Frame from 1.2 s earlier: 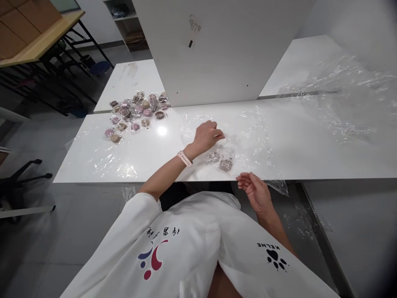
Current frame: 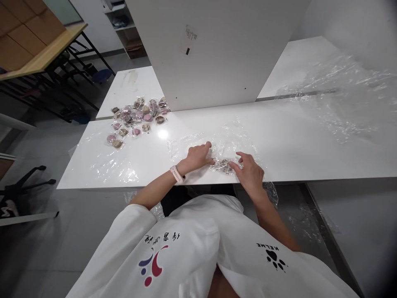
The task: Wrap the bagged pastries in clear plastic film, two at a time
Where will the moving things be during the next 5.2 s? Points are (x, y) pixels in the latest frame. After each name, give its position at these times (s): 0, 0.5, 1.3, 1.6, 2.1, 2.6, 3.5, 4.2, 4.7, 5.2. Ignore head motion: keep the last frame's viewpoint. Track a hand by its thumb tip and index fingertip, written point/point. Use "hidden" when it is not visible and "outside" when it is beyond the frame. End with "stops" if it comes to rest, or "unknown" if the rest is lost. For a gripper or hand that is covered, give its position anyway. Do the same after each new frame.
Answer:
clear plastic film sheet: (220, 153) (218, 148) (225, 145) (225, 148) (224, 147) (226, 146) (247, 149) (262, 92) stops
pair of bagged pastries: (222, 166) (224, 158) (225, 151) (226, 152) (226, 149) (226, 147) (247, 150) (261, 94) stops
clear plastic film sheet: hidden hidden hidden hidden hidden hidden hidden (316, 112) (323, 123) (249, 149)
left hand: (213, 161)/(211, 151) (216, 155)/(216, 153) (224, 155)/(225, 147) (222, 146)/(217, 144) (214, 147)/(213, 136) (225, 138)/(222, 142) (219, 166)/(217, 156) (199, 168)/(200, 157) (200, 166)/(200, 158) (205, 169)/(203, 157)
right hand: (232, 162)/(234, 156) (237, 163)/(232, 160) (229, 157)/(226, 146) (233, 149)/(233, 147) (229, 149)/(232, 147) (229, 153)/(231, 147) (253, 145)/(251, 149) (269, 84)/(275, 78) (265, 145)/(270, 136) (255, 172)/(266, 158)

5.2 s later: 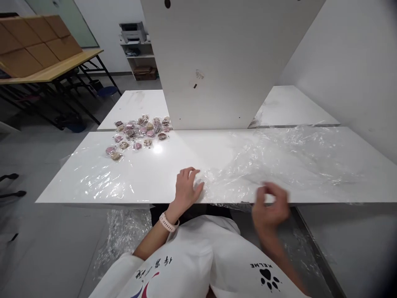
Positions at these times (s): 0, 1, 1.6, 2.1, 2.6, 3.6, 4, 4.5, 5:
clear plastic film sheet: (248, 170) (199, 171) (196, 169) (203, 169) (213, 171) stops
bagged dark brown pastry: (162, 137) (162, 137) (162, 137) (162, 137) (162, 137) (159, 138) (160, 142) (196, 157) (219, 179)
bagged tan pastry: (148, 142) (148, 142) (148, 142) (148, 142) (148, 142) hidden hidden (193, 156) (211, 178)
left hand: (205, 186)/(203, 174) (167, 191)/(166, 197) (161, 182)/(157, 175) (195, 187)/(191, 171) (171, 150)/(166, 144) (161, 145)/(161, 138) (160, 151)/(162, 144) (193, 161)/(197, 154) (205, 204)/(205, 175)
right hand: (254, 191)/(262, 178) (208, 176)/(212, 157) (227, 178)/(229, 173) (228, 174)/(232, 159) unknown

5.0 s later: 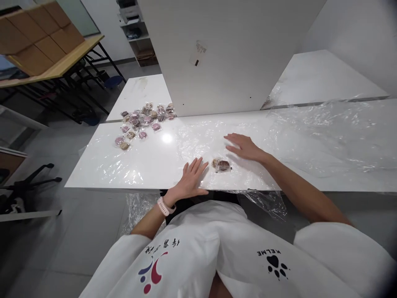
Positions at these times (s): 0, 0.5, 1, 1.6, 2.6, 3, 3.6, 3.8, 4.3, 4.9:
clear plastic film sheet: (220, 157) (220, 157) (219, 158) (220, 149) (216, 155) (219, 157) (219, 152) (219, 147) (223, 143) (224, 158)
bagged dark brown pastry: (224, 166) (234, 166) (233, 168) (233, 168) (234, 165) (233, 161) (232, 153) (232, 149) (230, 148) (228, 161)
bagged tan pastry: (216, 164) (216, 164) (216, 164) (216, 164) (215, 165) (214, 161) (214, 152) (214, 147) (219, 136) (222, 154)
left hand: (210, 190)/(209, 162) (196, 188)/(201, 179) (188, 180)/(188, 180) (201, 167)/(207, 163) (212, 171)/(217, 163) (210, 154)/(208, 154) (210, 149)/(209, 150) (208, 142)/(209, 140) (213, 138)/(218, 136) (220, 152)/(222, 153)
right hand: (225, 149)/(222, 139) (236, 174)/(230, 163) (256, 190)/(250, 186) (250, 165)/(246, 157) (238, 172)/(235, 160) (239, 157)/(239, 159) (237, 151)/(233, 150) (237, 143)/(236, 142) (232, 153)/(234, 149) (235, 162)/(229, 152)

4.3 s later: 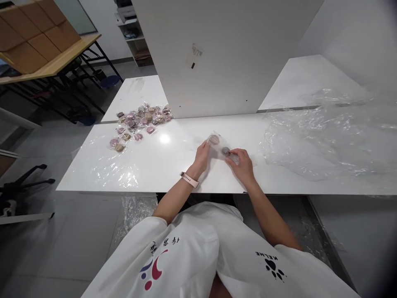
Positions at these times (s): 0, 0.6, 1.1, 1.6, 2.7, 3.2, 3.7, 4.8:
clear plastic film sheet: (219, 147) (219, 162) (267, 135) (264, 104) stops
bagged dark brown pastry: (226, 151) (223, 166) (264, 141) (262, 106) stops
bagged tan pastry: (215, 140) (217, 159) (274, 127) hidden hidden hidden hidden hidden
clear plastic film sheet: hidden hidden (310, 146) (310, 146) (228, 162) (220, 166) (207, 157) hidden
left hand: (209, 142)/(215, 139) (216, 156)/(218, 157) (208, 174)/(206, 163) (200, 177)/(200, 164) (182, 169)/(179, 157) (189, 173)/(191, 161) (166, 130)/(162, 123) (151, 147)/(152, 145)
right hand: (228, 157)/(230, 153) (231, 167)/(225, 156) (273, 135)/(272, 142) (263, 96)/(263, 99) (236, 157)/(234, 149) (265, 149)/(264, 140) (230, 139)/(232, 132) unknown

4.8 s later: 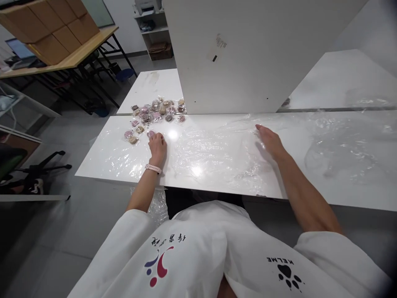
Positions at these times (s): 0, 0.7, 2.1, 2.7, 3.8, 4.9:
clear plastic film sheet: hidden (227, 156) (223, 156) (225, 148) (235, 149) (249, 149)
pair of bagged pastries, pink and tan: (158, 138) hidden (225, 174) (219, 161) (214, 157) (234, 161)
left hand: (163, 142)/(165, 140) (228, 177)/(237, 171) (216, 191)/(220, 171) (203, 157)/(206, 156) (183, 153)/(191, 152) (234, 164)/(232, 152)

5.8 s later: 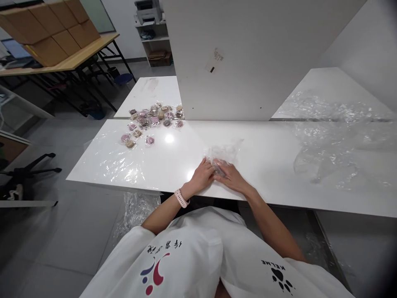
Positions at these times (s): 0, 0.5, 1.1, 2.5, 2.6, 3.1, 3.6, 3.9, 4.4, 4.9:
clear plastic film sheet: (223, 157) (227, 166) (223, 158) hidden hidden hidden hidden hidden hidden hidden
pair of bagged pastries, pink and tan: (218, 167) (219, 168) (222, 159) hidden hidden hidden hidden hidden hidden hidden
clear plastic film sheet: hidden hidden hidden (326, 152) (326, 152) (277, 174) (199, 168) (190, 165) (221, 165) (220, 167)
left hand: (215, 174)/(219, 172) (212, 169)/(214, 165) (215, 155)/(214, 152) (209, 178)/(210, 165) (209, 178)/(211, 165) (208, 171)/(208, 163) (161, 165)/(160, 157) (160, 165)/(157, 158) (174, 180)/(172, 171) (153, 147)/(144, 139)
right hand: (213, 174)/(210, 163) (223, 167)/(218, 162) (221, 164)/(221, 161) unknown

